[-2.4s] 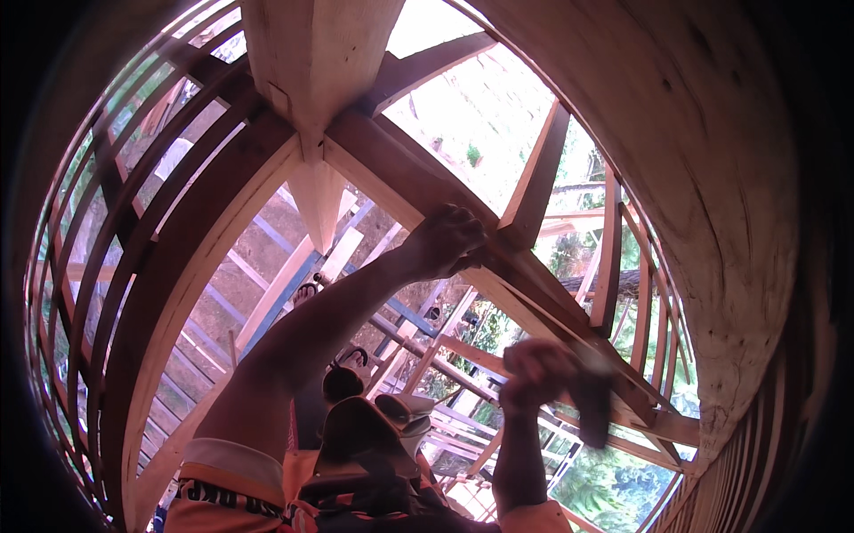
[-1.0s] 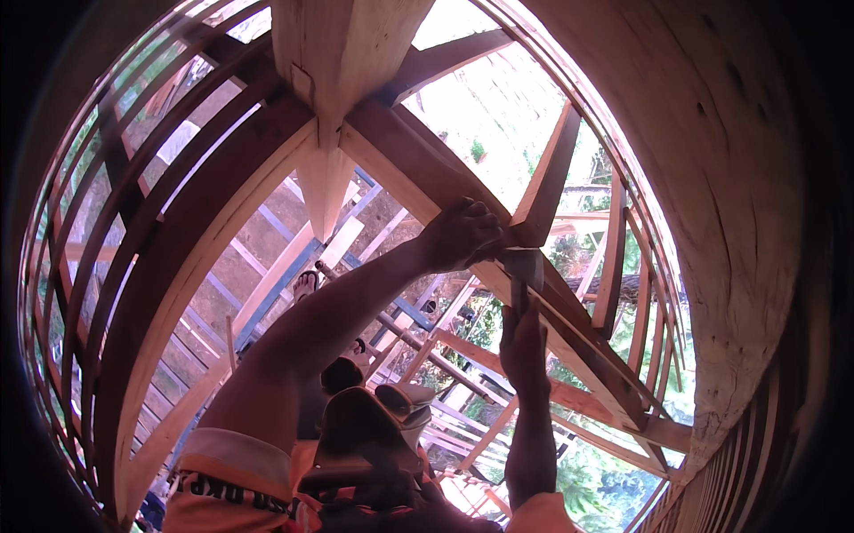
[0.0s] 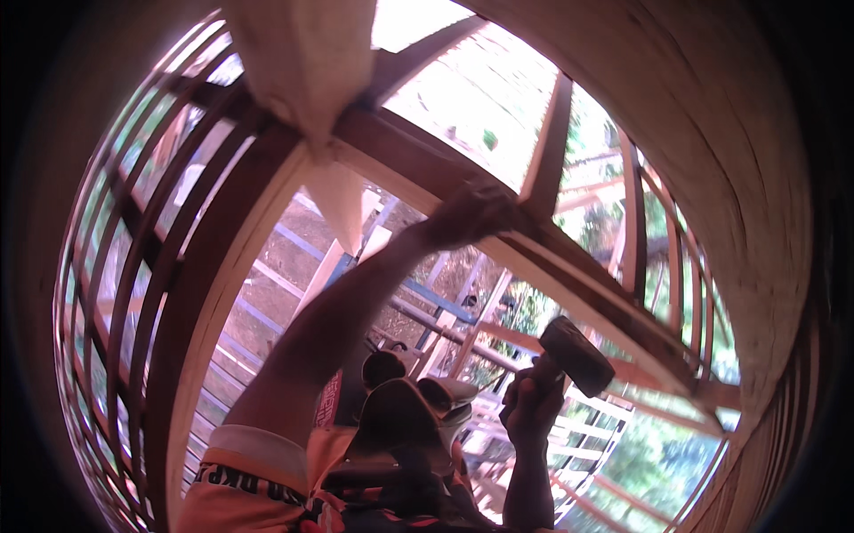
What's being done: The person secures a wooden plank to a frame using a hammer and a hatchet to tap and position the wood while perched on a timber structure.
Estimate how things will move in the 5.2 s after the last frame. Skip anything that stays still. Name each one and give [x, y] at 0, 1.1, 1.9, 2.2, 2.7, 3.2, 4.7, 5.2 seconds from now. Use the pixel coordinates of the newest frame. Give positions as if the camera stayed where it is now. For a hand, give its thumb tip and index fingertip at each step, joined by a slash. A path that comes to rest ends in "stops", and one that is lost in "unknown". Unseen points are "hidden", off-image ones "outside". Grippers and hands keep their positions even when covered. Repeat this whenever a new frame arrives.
hatchet with wooden handle: [567, 360] [541, 414] [525, 414] [529, 414] [539, 430] [533, 440] [618, 298] [620, 303]
long thin wooden plank: [540, 247] [608, 306] [608, 306] [608, 306] [608, 306] [557, 271] [598, 299] [605, 305]
left hand: [506, 233]/[506, 216] [384, 355]/[394, 345] [477, 458]/[484, 452] [442, 464]/[448, 456] [506, 383]/[509, 366] [565, 290]/[568, 259] [549, 247]/[544, 244] [613, 294]/[612, 294]
right hand: [523, 378]/[536, 360] [511, 425]/[517, 427] [502, 437]/[515, 427] [507, 438]/[517, 431] [513, 448]/[516, 445] [507, 455]/[509, 458] [604, 326]/[608, 326] [604, 325]/[608, 328]

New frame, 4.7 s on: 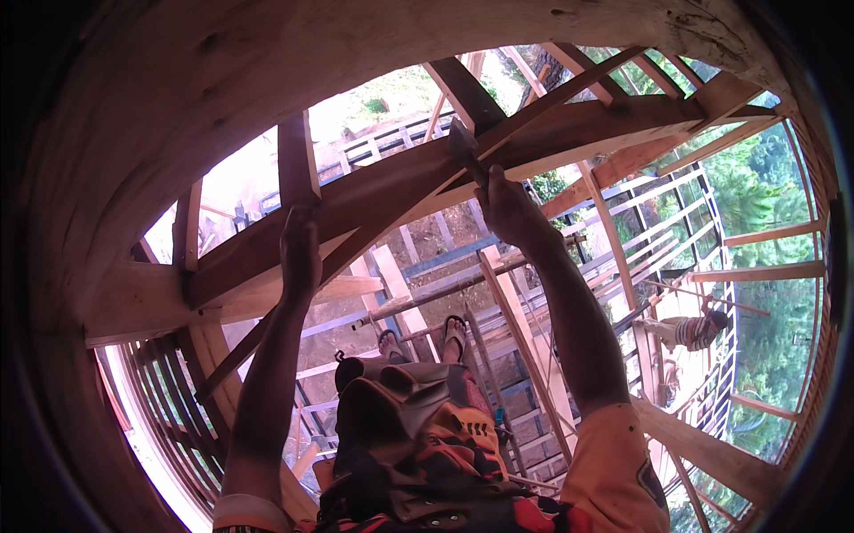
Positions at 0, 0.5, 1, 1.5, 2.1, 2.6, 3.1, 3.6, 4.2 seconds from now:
hatchet with wooden handle: [466, 151] [472, 152] [488, 157] [493, 145] [515, 160] [535, 173] [531, 146] [592, 148] [592, 256]
long thin wooden plank: [407, 197] [429, 187] [419, 195] [410, 200] [409, 202] [416, 223] [425, 215] [420, 221] [399, 224]
left hand: [324, 218]/[324, 217] [444, 160]/[447, 159] [443, 163]/[445, 163] [448, 163]/[447, 163] [439, 192]/[426, 171] [449, 217]/[419, 201] [449, 212]/[427, 203] [451, 215]/[428, 201] [429, 233]/[398, 203]
right hand: [479, 189]/[492, 180] [479, 188]/[493, 183] [493, 202]/[497, 177] [496, 196]/[501, 168] [508, 208]/[515, 209] [527, 224]/[534, 217] [525, 201]/[532, 190] [555, 206]/[558, 189] [564, 298]/[569, 290]

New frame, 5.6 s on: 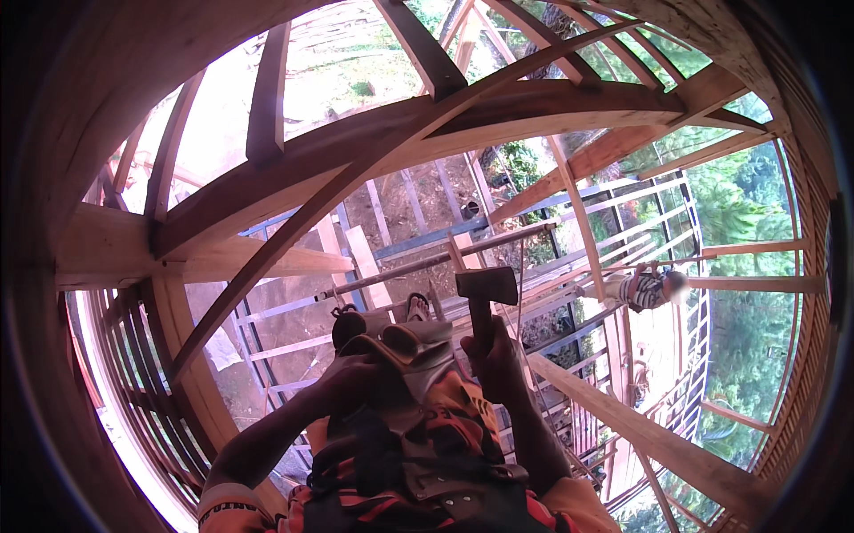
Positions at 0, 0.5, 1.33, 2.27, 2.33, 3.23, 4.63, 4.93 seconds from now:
hatchet with wooden handle: [483, 293] [487, 297] [492, 267] [422, 121] [439, 109] [483, 98] [473, 120] [572, 114]
long thin wooden plank: [380, 149] [380, 149] [391, 147] [385, 161] [384, 160] [380, 166] stops
left hand: [382, 386]/[382, 378] [338, 289]/[334, 292] [406, 121]/[402, 122] [419, 132]/[409, 133] [417, 131]/[407, 134] [388, 131]/[388, 118] [380, 128]/[378, 111] [385, 124]/[384, 110]
right hand: [464, 337]/[480, 329] [464, 341]/[482, 334] [469, 312]/[487, 304] [442, 173]/[445, 142] [445, 167]/[449, 132] [462, 156]/[477, 146] [472, 168]/[482, 166] [484, 152]/[497, 146]

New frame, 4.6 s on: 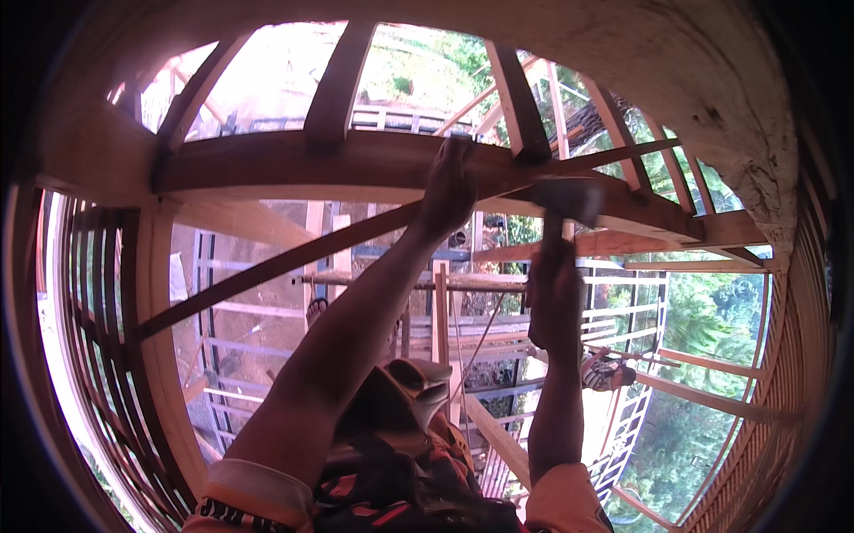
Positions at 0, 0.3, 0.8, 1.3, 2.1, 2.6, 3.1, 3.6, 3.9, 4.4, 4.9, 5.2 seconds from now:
hatchet with wooden handle: [560, 207] [657, 257] [528, 183] [562, 299] [581, 250] [531, 191] [549, 205] [590, 288] [556, 300] [533, 294] [533, 314] [517, 318]
long thin wooden plank: [440, 204] [446, 203] [445, 198] [440, 184] [437, 201] [425, 210] [423, 201] [404, 203] [272, 251] [394, 194] [449, 209] [449, 209]
left hand: [462, 164]/[468, 146] [472, 165]/[476, 150] [477, 163]/[479, 145] [451, 209]/[439, 169] [441, 222]/[421, 197] [439, 220]/[425, 194] [444, 214]/[430, 186] [415, 235]/[380, 237] [307, 260]/[276, 245] [224, 294]/[209, 279] [357, 419]/[368, 410] [407, 385]/[417, 370]
right hand: [543, 252]/[548, 250] [573, 254]/[580, 248] [512, 234]/[525, 228] [526, 334]/[530, 339] [548, 289]/[554, 289] [519, 246]/[527, 242] [524, 248]/[531, 242] [546, 320]/[545, 319] [520, 330]/[521, 331] [495, 337]/[503, 329] [495, 349]/[505, 346] [482, 359]/[494, 353]

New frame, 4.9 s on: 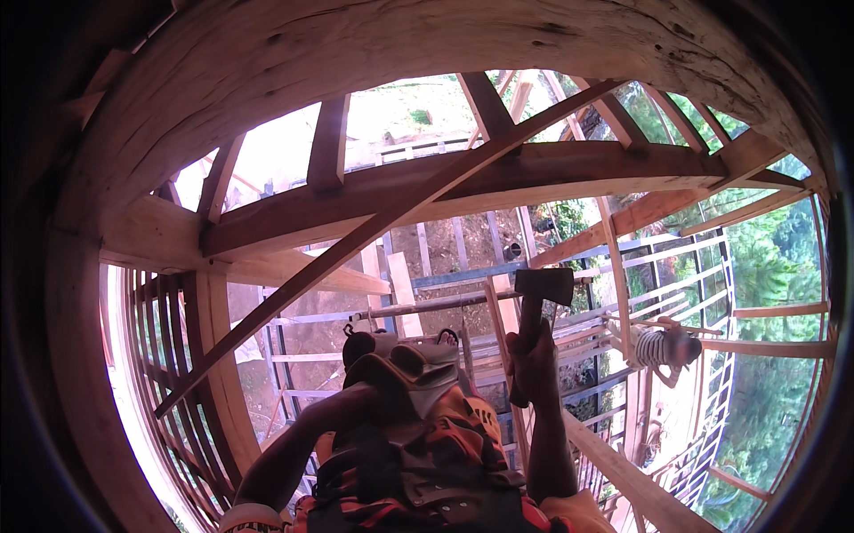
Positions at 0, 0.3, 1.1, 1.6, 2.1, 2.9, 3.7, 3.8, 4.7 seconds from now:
hatchet with wooden handle: [539, 293] [527, 301] [540, 334] [520, 342] [516, 344] [540, 235] [514, 186] [499, 173] [607, 195]
long thin wooden plank: [400, 209] [400, 209] [400, 209] [396, 212] [413, 220] [434, 204] [435, 206] [435, 209] [424, 214]
left hand: [389, 415]/[399, 406] [434, 381]/[443, 367] [357, 340]/[360, 340] [391, 180]/[383, 183] [414, 199]/[403, 194] [459, 164]/[456, 168] [469, 171]/[468, 175] [471, 174]/[470, 178] [472, 182]/[472, 180]
right hand: [507, 333]/[521, 330] [499, 346]/[513, 339] [506, 374]/[522, 371] [494, 383]/[511, 374] [497, 380]/[512, 371] [518, 278]/[521, 285] [509, 237]/[518, 217] [499, 222]/[507, 200] [533, 212]/[550, 186]

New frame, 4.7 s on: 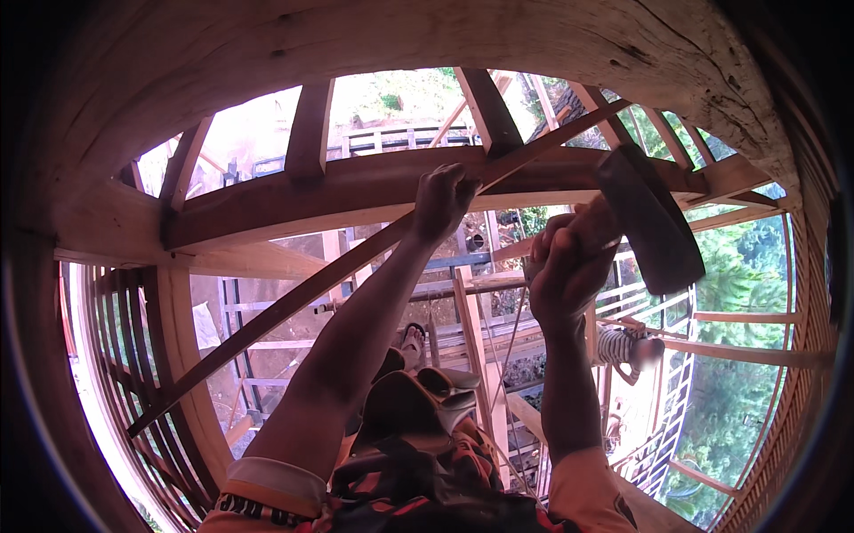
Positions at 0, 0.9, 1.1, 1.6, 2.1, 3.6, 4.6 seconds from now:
hatchet with wooden handle: [631, 220] [576, 229] [579, 196] [735, 321] [740, 343] [667, 248] [584, 261]
left hand: [471, 181]/[471, 179] [435, 236]/[408, 225] [447, 233]/[422, 224] [446, 231]/[421, 222] [447, 231]/[421, 221] [444, 227]/[419, 216] [433, 227]/[422, 225]
right hand: [554, 228]/[572, 202] [546, 273]/[549, 275] [544, 243]/[551, 233] [674, 316]/[681, 250] [668, 281]/[658, 248] [585, 234]/[584, 219] [549, 304]/[557, 296]

